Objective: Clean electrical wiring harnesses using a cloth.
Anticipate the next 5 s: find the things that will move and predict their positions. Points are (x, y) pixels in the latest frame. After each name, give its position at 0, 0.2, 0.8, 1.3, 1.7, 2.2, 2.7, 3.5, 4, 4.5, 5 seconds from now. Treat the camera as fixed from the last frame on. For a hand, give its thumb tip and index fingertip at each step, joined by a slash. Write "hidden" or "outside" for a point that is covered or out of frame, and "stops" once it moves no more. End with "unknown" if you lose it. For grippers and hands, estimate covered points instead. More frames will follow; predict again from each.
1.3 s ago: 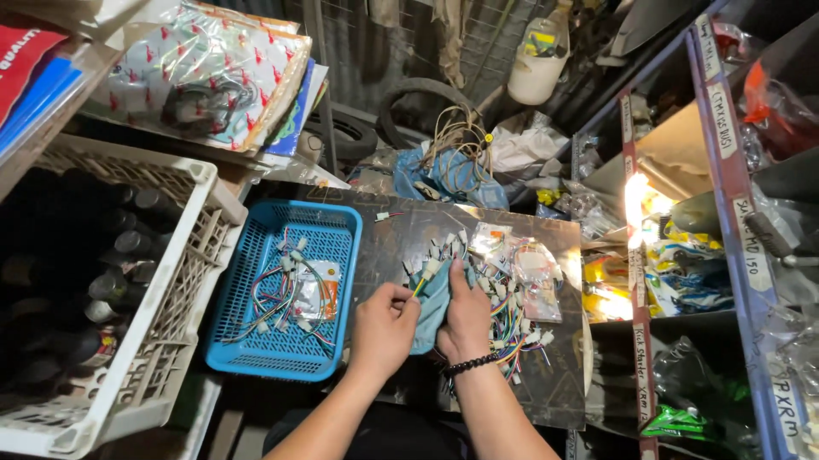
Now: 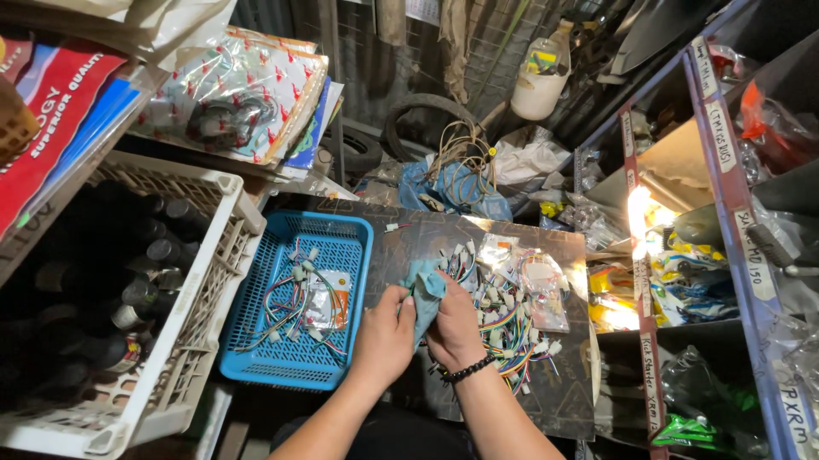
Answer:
light blue cloth: (426, 294) (425, 295) (354, 285) (354, 283) (354, 292) (366, 293) (393, 290) (388, 289) (398, 293) (408, 295) (408, 295)
wiring harness with white connectors: (412, 302) (412, 298) (358, 307) (359, 307) (360, 314) (366, 307) (377, 292) (381, 310) (390, 314) (398, 313) (396, 310)
left hand: (409, 304)/(408, 303) (405, 304)/(410, 306) (360, 307)/(365, 290) (359, 304)/(362, 295) (359, 315)/(359, 292) (363, 319)/(366, 297) (371, 299)/(382, 305) (378, 318)/(385, 309) (389, 322)/(394, 313) (401, 323)/(406, 313) (400, 321)/(401, 312)
right hand: (424, 285)/(414, 274) (418, 292)/(415, 291) (350, 264)/(338, 261) (355, 271)/(347, 254) (355, 273)/(345, 269) (374, 276)/(368, 261) (394, 274)/(384, 261) (395, 276)/(389, 273) (403, 282)/(402, 268) (425, 267)/(405, 272) (419, 275)/(405, 267)

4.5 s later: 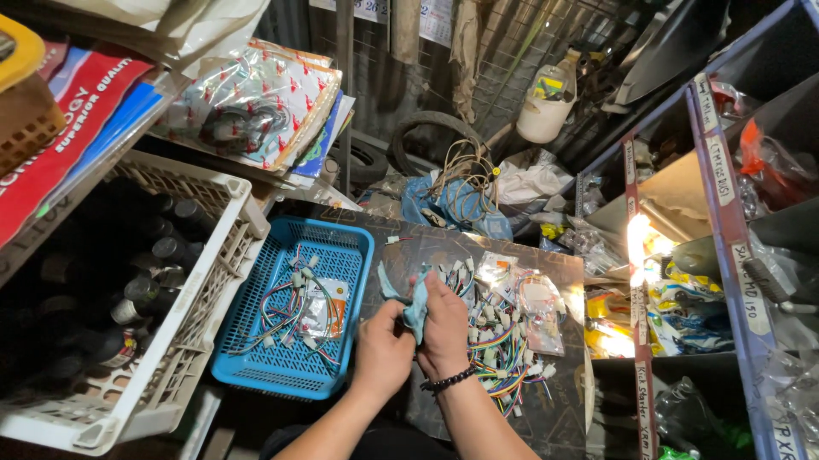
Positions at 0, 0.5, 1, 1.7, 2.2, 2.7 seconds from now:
wiring harness with white connectors: (403, 322) (402, 318) (402, 314) (406, 306) (404, 303) (406, 294)
left hand: (405, 332)/(411, 322) (404, 330)/(406, 321) (408, 316)/(408, 311) (412, 312)/(413, 311) (410, 310)/(409, 307) (409, 306)/(408, 303)
right hand: (432, 278)/(412, 282) (427, 286)/(413, 276) (415, 291)/(409, 278) (417, 291)/(410, 278) (413, 289)/(405, 277) (422, 282)/(407, 275)

